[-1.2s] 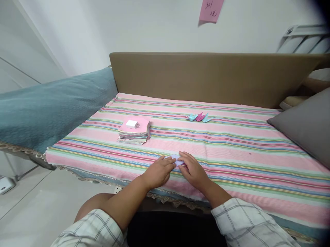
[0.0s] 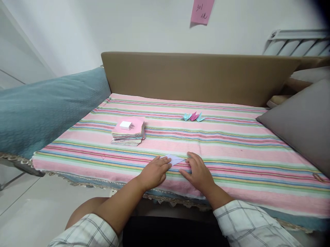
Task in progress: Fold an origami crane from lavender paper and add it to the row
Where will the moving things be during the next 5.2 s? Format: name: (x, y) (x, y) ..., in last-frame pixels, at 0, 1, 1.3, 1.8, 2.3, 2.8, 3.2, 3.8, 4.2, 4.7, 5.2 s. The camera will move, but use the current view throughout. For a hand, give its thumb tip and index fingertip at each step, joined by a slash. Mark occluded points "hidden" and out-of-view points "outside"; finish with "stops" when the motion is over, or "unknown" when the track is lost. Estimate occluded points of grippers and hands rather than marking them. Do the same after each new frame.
right hand: (181, 170)/(184, 161) (178, 163)/(174, 148) (184, 163)/(179, 150) (174, 181)/(173, 162) (185, 168)/(187, 161) (172, 171)/(169, 157) (174, 176)/(172, 161) (176, 181)/(173, 164) (183, 174)/(182, 161) (170, 175)/(169, 157) (168, 178)/(168, 159)

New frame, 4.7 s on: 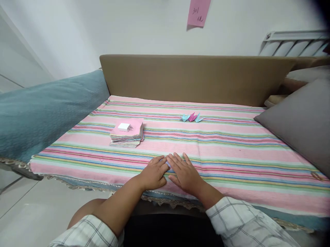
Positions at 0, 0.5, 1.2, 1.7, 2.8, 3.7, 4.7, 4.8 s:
left hand: (163, 179)/(171, 169) (163, 179)/(169, 171) (162, 179)/(168, 170) (162, 179)/(168, 170) (160, 180)/(167, 168) (162, 173)/(170, 162) (165, 174)/(169, 171) (165, 174)/(170, 171)
right hand: (169, 176)/(167, 159) (166, 180)/(167, 161) (173, 179)/(173, 161) (181, 173)/(185, 158) (167, 181)/(166, 163) (167, 181)/(165, 162) (173, 170)/(167, 164) (174, 167)/(168, 160)

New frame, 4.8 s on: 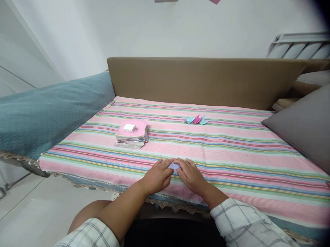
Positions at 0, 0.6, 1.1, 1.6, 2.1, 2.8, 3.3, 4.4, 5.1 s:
left hand: (169, 176)/(174, 174) (169, 176)/(174, 170) (169, 176)/(174, 170) (170, 176)/(174, 163) (170, 175)/(176, 166) (170, 175)/(177, 166) (170, 175)/(177, 166) (171, 176)/(177, 166) (170, 176)/(175, 170)
right hand: (178, 169)/(172, 162) (177, 166)/(171, 159) (177, 166)/(172, 159) (178, 166)/(176, 161) (182, 163)/(181, 162) (180, 177)/(177, 165) (185, 169)/(184, 160) (181, 176)/(178, 161) (182, 179)/(179, 165)

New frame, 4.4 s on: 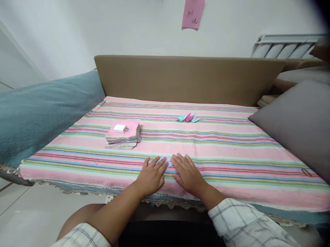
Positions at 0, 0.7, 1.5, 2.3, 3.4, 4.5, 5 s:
folded lavender paper: (169, 161) (169, 162) (169, 162) (162, 162) (164, 161) (170, 162) (167, 162)
right hand: (174, 174)/(170, 160) (175, 177)/(172, 163) (173, 172)/(173, 158) (164, 182)/(164, 163) (164, 182)/(164, 163) (182, 163)/(179, 159) (170, 168)/(168, 168)

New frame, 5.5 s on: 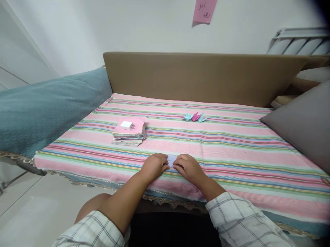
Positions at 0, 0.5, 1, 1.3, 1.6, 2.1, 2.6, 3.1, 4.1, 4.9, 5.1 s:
left hand: (169, 167)/(169, 166) (169, 165)/(167, 166) (169, 163)/(166, 166) (168, 162)/(166, 165) (168, 163)/(166, 165) (168, 163)/(167, 159) (163, 165)/(170, 163) (165, 170)/(172, 166) (165, 170)/(172, 166) (165, 171)/(172, 166) (164, 169)/(170, 166)
right hand: (174, 166)/(174, 166) (175, 164)/(175, 166) (174, 161)/(175, 165) (175, 161)/(176, 165) (175, 162)/(176, 165) (174, 163)/(171, 162) (174, 163)/(171, 162) (179, 160)/(173, 160) (182, 167)/(175, 167) (175, 171)/(171, 166) (175, 171)/(171, 166)

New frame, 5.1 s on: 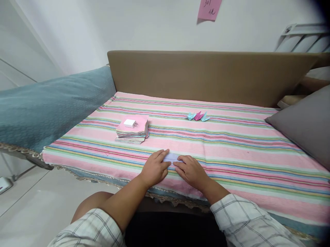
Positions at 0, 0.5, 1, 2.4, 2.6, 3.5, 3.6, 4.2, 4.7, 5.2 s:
left hand: (166, 167)/(172, 163) (166, 166)/(169, 164) (168, 169)/(174, 163) (175, 177)/(172, 161) (168, 173)/(173, 160) (168, 162)/(173, 158) (169, 162)/(173, 159) (171, 168)/(170, 165) (171, 166)/(172, 166) (171, 165)/(171, 166)
right hand: (176, 169)/(173, 164) (177, 168)/(175, 165) (183, 162)/(178, 159) (184, 163)/(178, 161) (184, 163)/(177, 162) (180, 166)/(174, 165) (178, 167)/(174, 165) (175, 168)/(175, 165) (176, 167)/(175, 166) (177, 165)/(177, 167)

